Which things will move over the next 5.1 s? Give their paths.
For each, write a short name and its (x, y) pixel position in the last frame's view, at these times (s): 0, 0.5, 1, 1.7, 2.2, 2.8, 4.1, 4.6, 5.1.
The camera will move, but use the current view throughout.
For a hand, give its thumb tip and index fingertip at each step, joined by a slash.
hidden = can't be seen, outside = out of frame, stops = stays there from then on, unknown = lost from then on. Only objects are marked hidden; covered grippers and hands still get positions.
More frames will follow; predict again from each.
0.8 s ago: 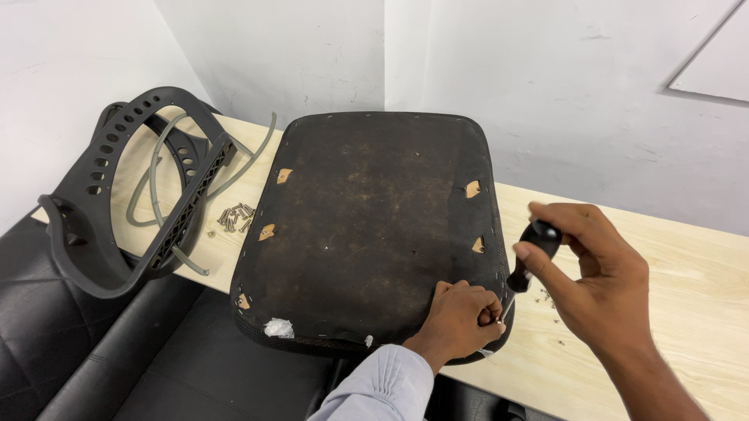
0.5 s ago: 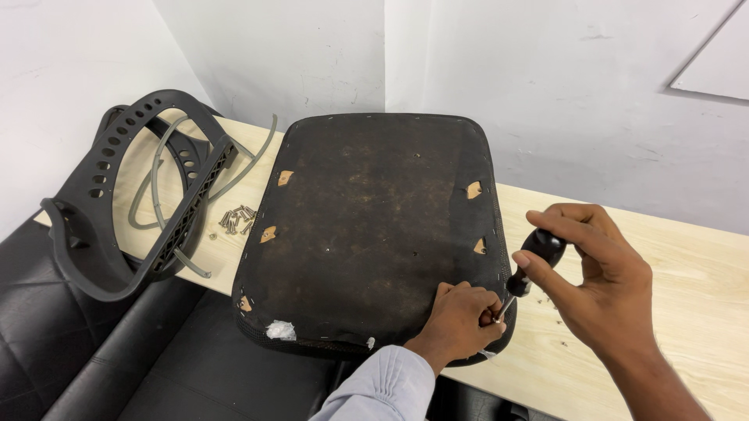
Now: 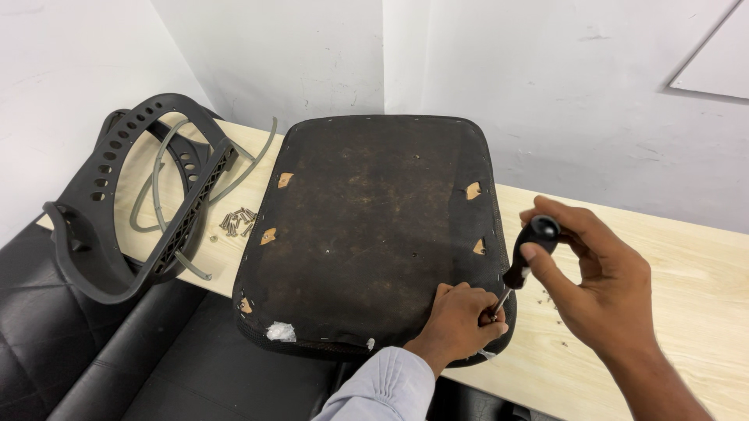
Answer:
black-handled screwdriver: (527, 256) (527, 258) (528, 258) (547, 260) (533, 256) (526, 245) (524, 243) (519, 247) (528, 248)
right hand: (531, 253)/(538, 210) (534, 253)/(533, 211) (518, 257)/(526, 215) (544, 257)/(553, 213) (520, 255)/(534, 212) (520, 254)/(522, 204) (508, 239)/(519, 209) (503, 246)/(519, 212) (511, 244)/(531, 205)

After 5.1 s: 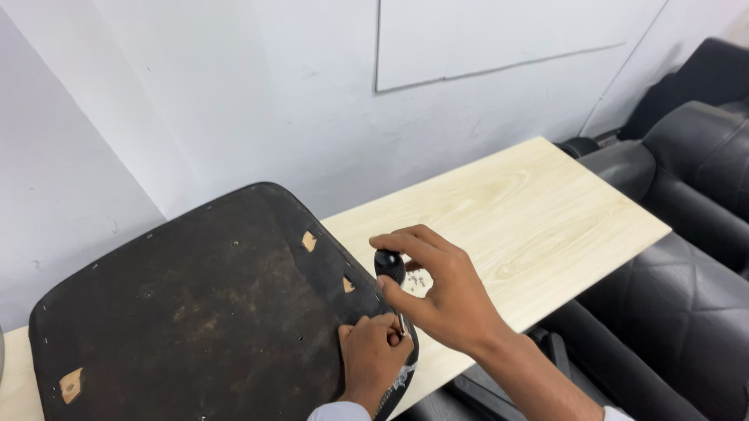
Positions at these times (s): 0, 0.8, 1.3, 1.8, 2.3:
black-handled screwdriver: (392, 274) (390, 292) (393, 283) (402, 283) (407, 288)
right hand: (379, 280)/(371, 240) (377, 306)/(366, 266) (382, 298)/(372, 254) (394, 291)/(379, 252) (398, 298)/(385, 262)

